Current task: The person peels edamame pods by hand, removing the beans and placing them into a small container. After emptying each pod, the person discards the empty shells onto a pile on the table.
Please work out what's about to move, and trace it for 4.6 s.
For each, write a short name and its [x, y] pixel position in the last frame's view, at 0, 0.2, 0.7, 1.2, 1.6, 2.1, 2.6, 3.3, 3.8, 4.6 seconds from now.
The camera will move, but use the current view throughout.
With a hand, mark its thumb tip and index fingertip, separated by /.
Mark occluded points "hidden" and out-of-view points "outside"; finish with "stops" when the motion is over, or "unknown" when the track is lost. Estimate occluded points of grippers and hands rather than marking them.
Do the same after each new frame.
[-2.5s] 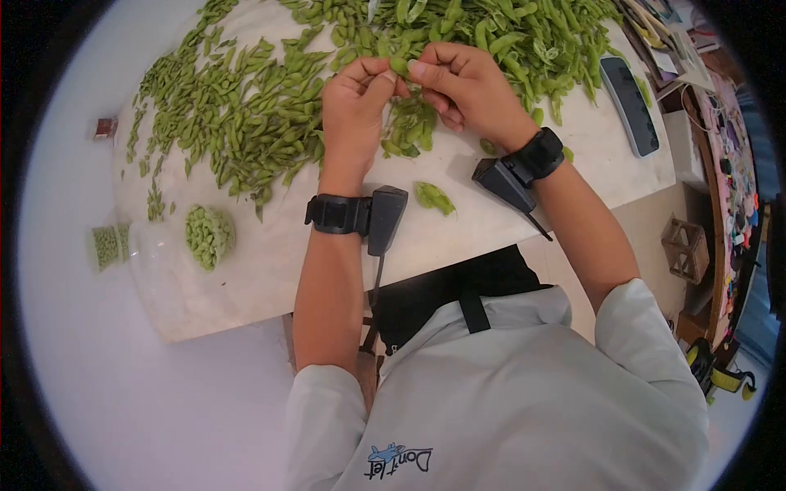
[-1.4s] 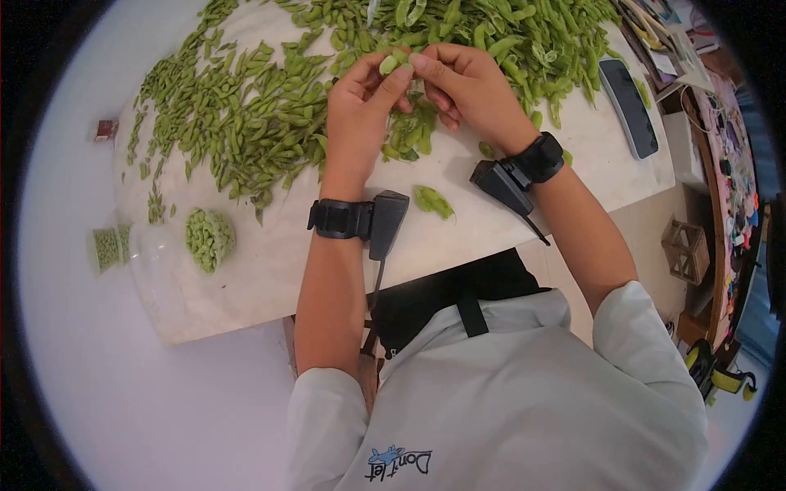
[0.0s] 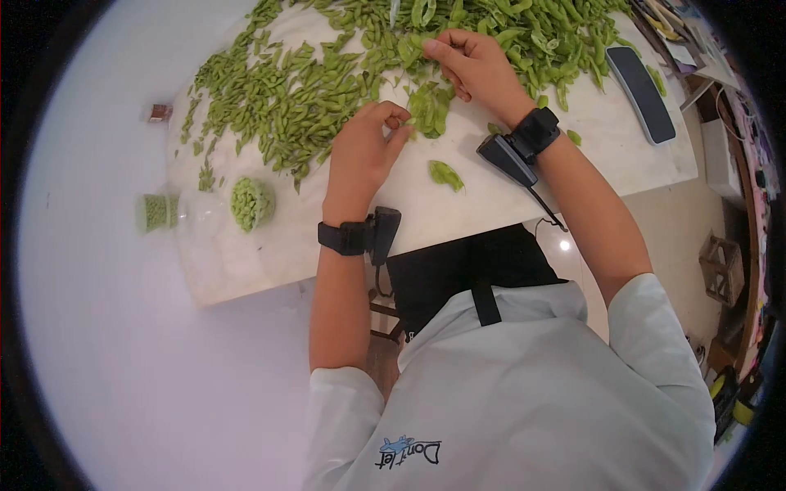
green edamame pod: [411, 47] [413, 47] [407, 54] [409, 47] [420, 33] [408, 46] [405, 50] [410, 51] stops
left hand: [406, 131]/[401, 118] [409, 129]/[403, 120] [236, 195]/[227, 185] [312, 76]/[326, 64] [406, 44]/[415, 40] [407, 59]/[416, 58] [407, 64]/[414, 60] [409, 66]/[414, 63] [400, 56]/[390, 48] [421, 67]/[410, 55]
right hand: [427, 48]/[428, 60] [427, 48]/[429, 61] [420, 57]/[422, 70] [429, 48]/[414, 49] [438, 33]/[427, 28] [424, 51]/[417, 46] [422, 57]/[416, 51] [434, 48]/[421, 46] stops

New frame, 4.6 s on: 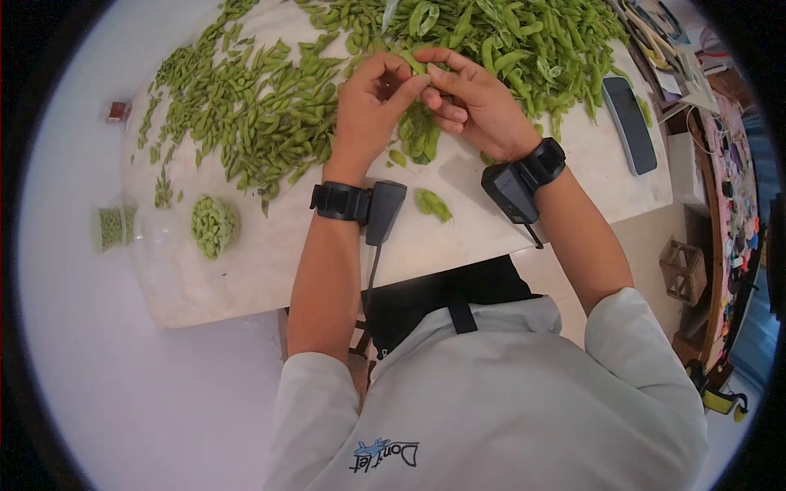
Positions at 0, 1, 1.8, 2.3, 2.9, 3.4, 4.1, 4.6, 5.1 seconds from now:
green edamame pod: [414, 61] [404, 73] [439, 35] [408, 48] [410, 48] [413, 47] [422, 43] [416, 50] [425, 47]
left hand: [420, 85]/[409, 70] [191, 234]/[184, 230] [449, 43]/[453, 48] [410, 56]/[419, 55] [416, 65]/[425, 56] [415, 66]/[426, 53] [424, 67]/[430, 51] [419, 72]/[424, 51] [421, 65]/[412, 46]
right hand: [438, 70]/[419, 61] [433, 71]/[413, 67] [475, 42]/[444, 35] [431, 67]/[423, 88] [436, 64]/[428, 82] [434, 67]/[424, 86] [448, 59]/[437, 86] [442, 64]/[437, 93] [454, 61]/[449, 84]

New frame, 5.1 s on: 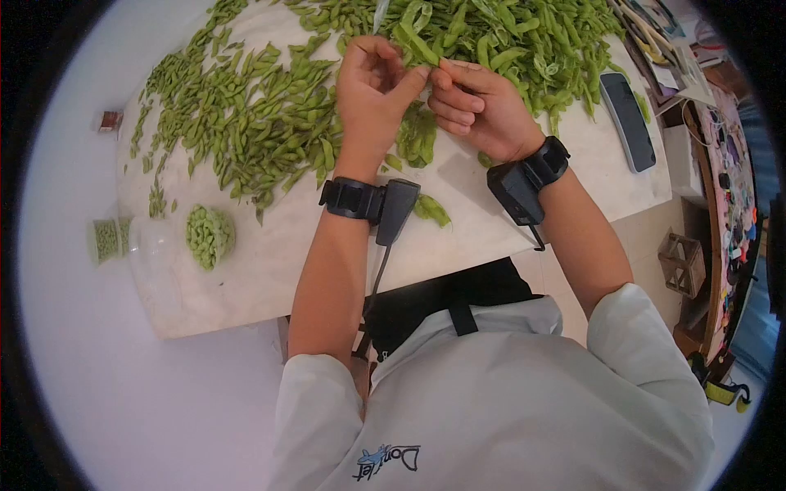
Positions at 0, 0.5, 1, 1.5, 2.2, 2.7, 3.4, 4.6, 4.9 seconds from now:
green edamame pod: [419, 47] [420, 46] [420, 54] [424, 83] [419, 74] [406, 91] [415, 69] [401, 56] hidden
left hand: [415, 66]/[405, 46] [421, 74]/[410, 55] [418, 80]/[412, 60] [416, 91]/[420, 72] [412, 79]/[407, 70] [403, 66]/[411, 71] [412, 71]/[410, 66] [183, 257]/[181, 258] [171, 233]/[165, 226]
right hand: [449, 61]/[445, 85] [444, 67]/[446, 93] [438, 73]/[448, 100] [433, 85]/[446, 112] [424, 86]/[435, 110] [410, 109]/[418, 115] [425, 80]/[432, 104] [420, 81]/[416, 91] [462, 44]/[452, 24]

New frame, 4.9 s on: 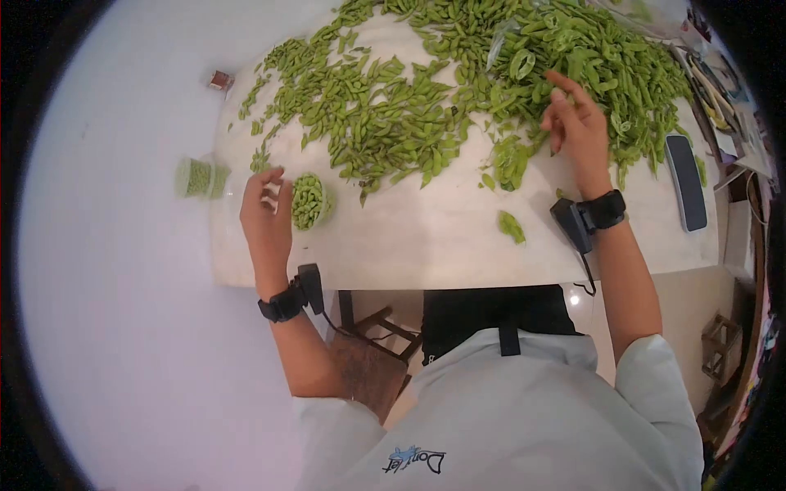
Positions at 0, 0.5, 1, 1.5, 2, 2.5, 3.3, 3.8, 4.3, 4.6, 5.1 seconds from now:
short green edamame pod: hidden hidden hidden hidden [531, 103] [525, 112] [540, 119] [523, 98] [531, 104] stops
left hand: [288, 183]/[283, 176] [414, 52]/[408, 46] [431, 17]/[432, 4] [469, 28]/[464, 18] [524, 115]/[520, 97] [523, 118]/[525, 103] [533, 118]/[533, 112] [517, 99]/[522, 91] [526, 113]/[523, 97] [527, 108]/[524, 92] [522, 105]/[526, 96]
right hand: [555, 95]/[549, 77] [539, 131]/[521, 133] [529, 120]/[524, 117] [528, 119]/[523, 113] [549, 98]/[545, 109] [536, 103]/[534, 124] [577, 89]/[576, 87] [540, 103]/[533, 96] [539, 103]/[534, 100] [541, 98]/[531, 105] [541, 102]/[537, 125]

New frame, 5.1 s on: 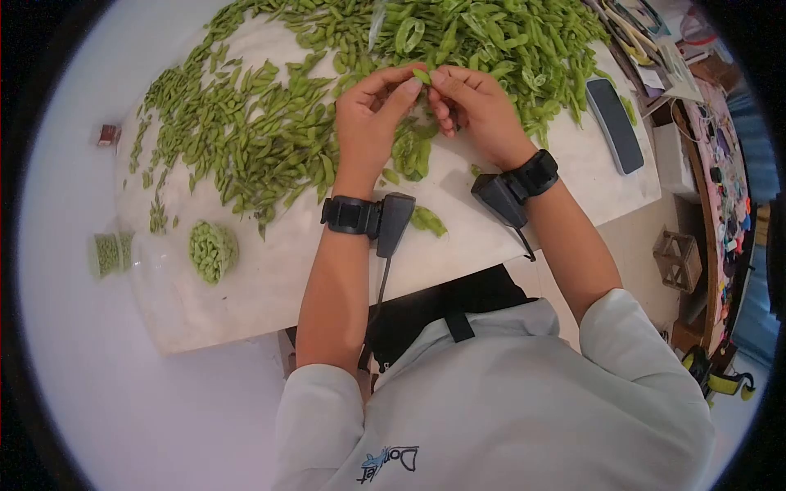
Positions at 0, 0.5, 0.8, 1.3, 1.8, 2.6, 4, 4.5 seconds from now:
short green edamame pod: [422, 76] [417, 83] [419, 83] [410, 86] [410, 91] [418, 88] [415, 90] hidden
left hand: [413, 82]/[418, 70] [407, 88]/[414, 73] [409, 89]/[416, 76] [403, 89]/[413, 86] [401, 90]/[407, 93] [406, 88]/[409, 75] [407, 89]/[412, 81] [214, 161]/[232, 164]
right hand: [437, 74]/[436, 101] [431, 80]/[434, 108] [435, 79]/[438, 108] [421, 86]/[426, 115] [414, 100]/[420, 120] [427, 88]/[430, 118] [422, 97]/[418, 114] [477, 55]/[476, 31]

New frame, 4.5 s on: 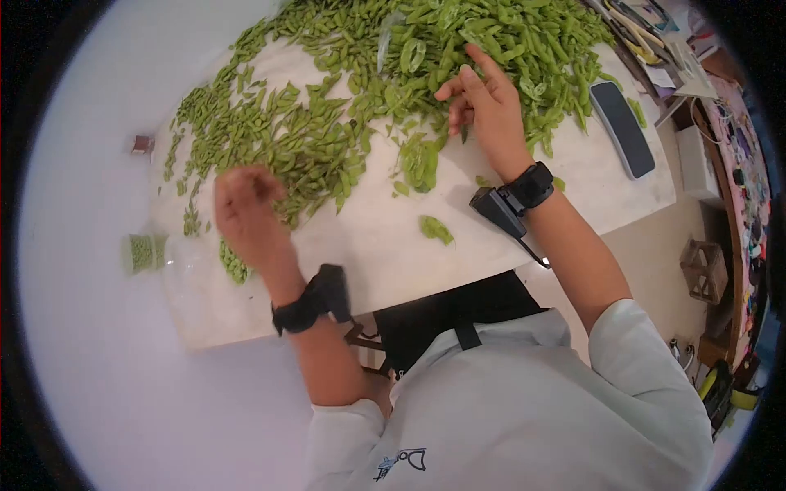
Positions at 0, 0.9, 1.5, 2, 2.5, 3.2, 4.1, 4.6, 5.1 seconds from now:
green edamame pod: hidden hidden hidden [366, 102] [422, 89] [417, 120] hidden hidden hidden
left hand: [240, 175]/[255, 178] [212, 186]/[222, 188] [263, 128]/[254, 126] [362, 104]/[367, 91] [412, 82]/[416, 81] [408, 108]/[410, 108] [413, 118]/[411, 97] unknown
right hand: [468, 71]/[469, 48] [445, 108]/[422, 102] [432, 116]/[414, 117] [411, 130]/[409, 126] [426, 100]/[438, 111] [422, 104]/[427, 116] [417, 110]/[424, 130] unknown

